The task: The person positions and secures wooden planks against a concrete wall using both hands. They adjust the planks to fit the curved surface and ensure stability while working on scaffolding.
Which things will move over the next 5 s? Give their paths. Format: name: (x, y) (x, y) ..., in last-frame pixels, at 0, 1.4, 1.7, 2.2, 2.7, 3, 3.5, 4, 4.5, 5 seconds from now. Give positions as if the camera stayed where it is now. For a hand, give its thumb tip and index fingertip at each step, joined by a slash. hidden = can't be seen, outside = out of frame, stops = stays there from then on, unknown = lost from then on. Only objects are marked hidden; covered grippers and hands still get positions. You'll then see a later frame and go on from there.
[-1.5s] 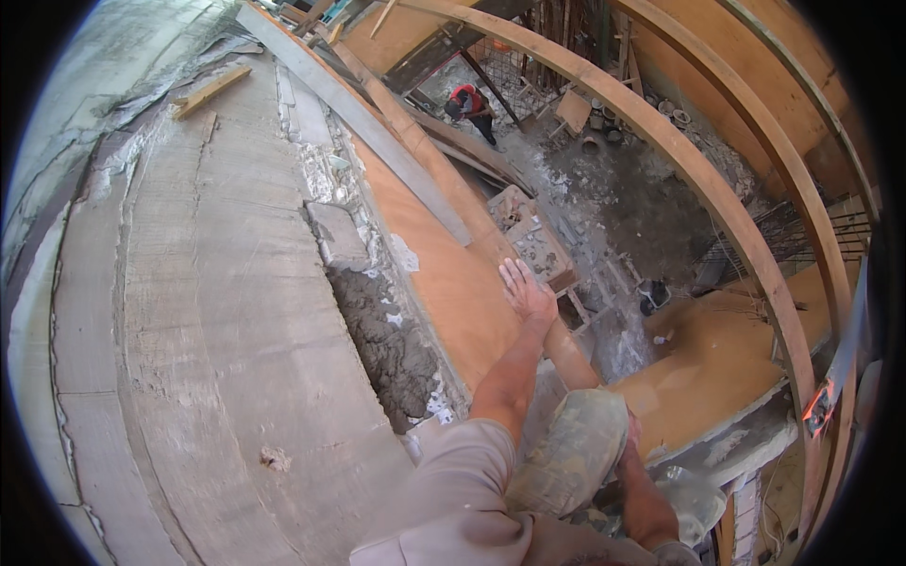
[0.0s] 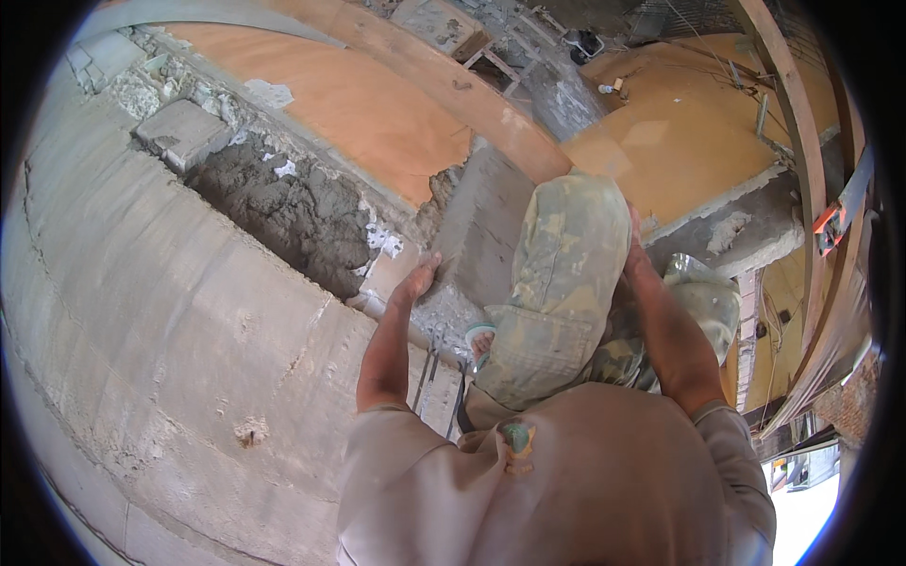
left hand: (440, 254)/(439, 257) (458, 252)/(452, 250) (464, 241)/(459, 246) (458, 248)/(458, 253) (448, 252)/(444, 258) (460, 234)/(451, 245) (435, 140)/(392, 139) (512, 87)/(443, 72) (515, 84)/(444, 69) (507, 86)/(437, 70)
right hand: (599, 200)/(595, 197) (590, 210)/(592, 194) (590, 207)/(593, 193) (586, 205)/(589, 191) (587, 204)/(589, 192) (587, 205)/(591, 189) (584, 205)/(588, 193) (581, 199)/(582, 190) (673, 213)/(683, 209) (711, 238)/(722, 262)

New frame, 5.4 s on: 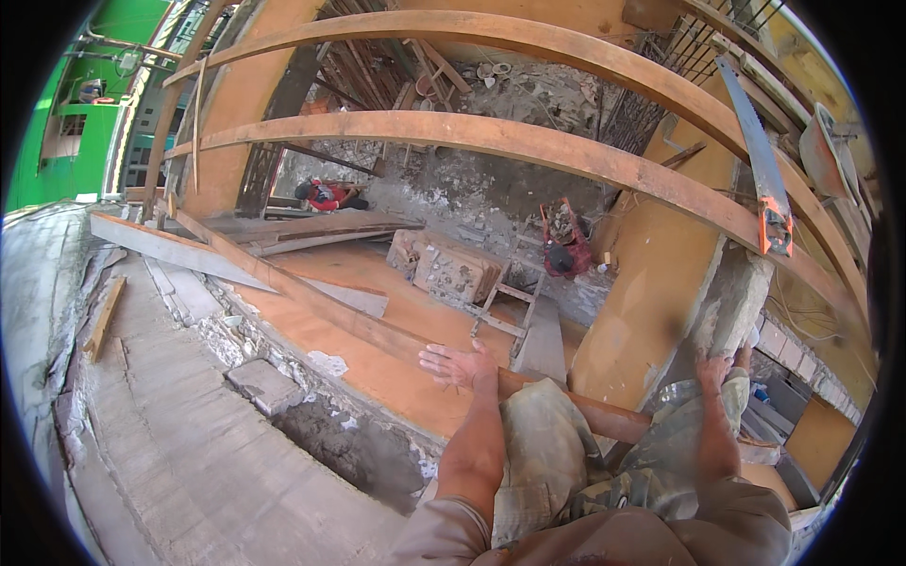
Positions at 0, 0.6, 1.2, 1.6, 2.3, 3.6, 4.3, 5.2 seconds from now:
right hand: (698, 348)/(731, 352) (700, 366)/(718, 360) (697, 364)/(718, 362) (695, 361)/(722, 356) (699, 359)/(723, 354) (699, 355)/(707, 364) (721, 377)/(737, 353) (710, 350)/(736, 346)

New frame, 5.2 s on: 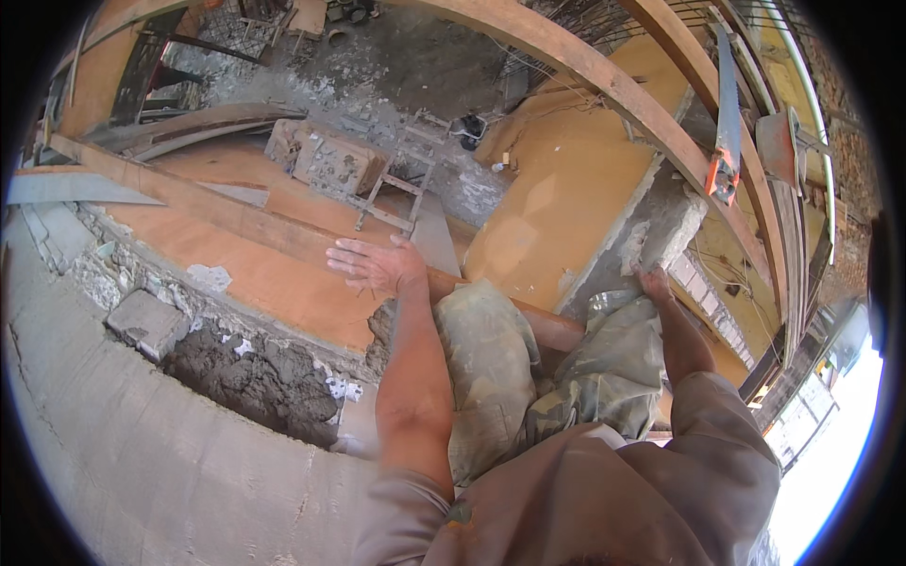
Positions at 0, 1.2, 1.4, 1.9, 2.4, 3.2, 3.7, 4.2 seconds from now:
hand saw with orange handle: (728, 127) (728, 127) (728, 127) (726, 130) (722, 121) (536, 227) (471, 196) (444, 166)
right hand: (633, 266)/(655, 267) (626, 265)/(648, 259) (653, 265)/(670, 258) (705, 187)/(722, 183) (703, 177)/(714, 175) (565, 262)/(565, 251) (476, 220)/(486, 210) (460, 187)/(465, 172)

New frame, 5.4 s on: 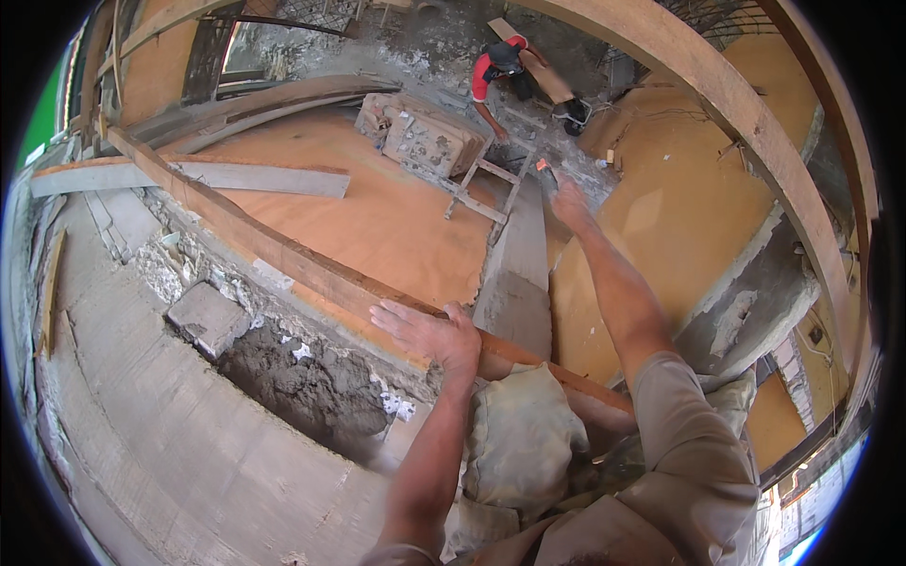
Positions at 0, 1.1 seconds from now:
hand saw with orange handle: (539, 163) (541, 188)
right hand: (552, 194)/(554, 170) (550, 211)/(547, 198)

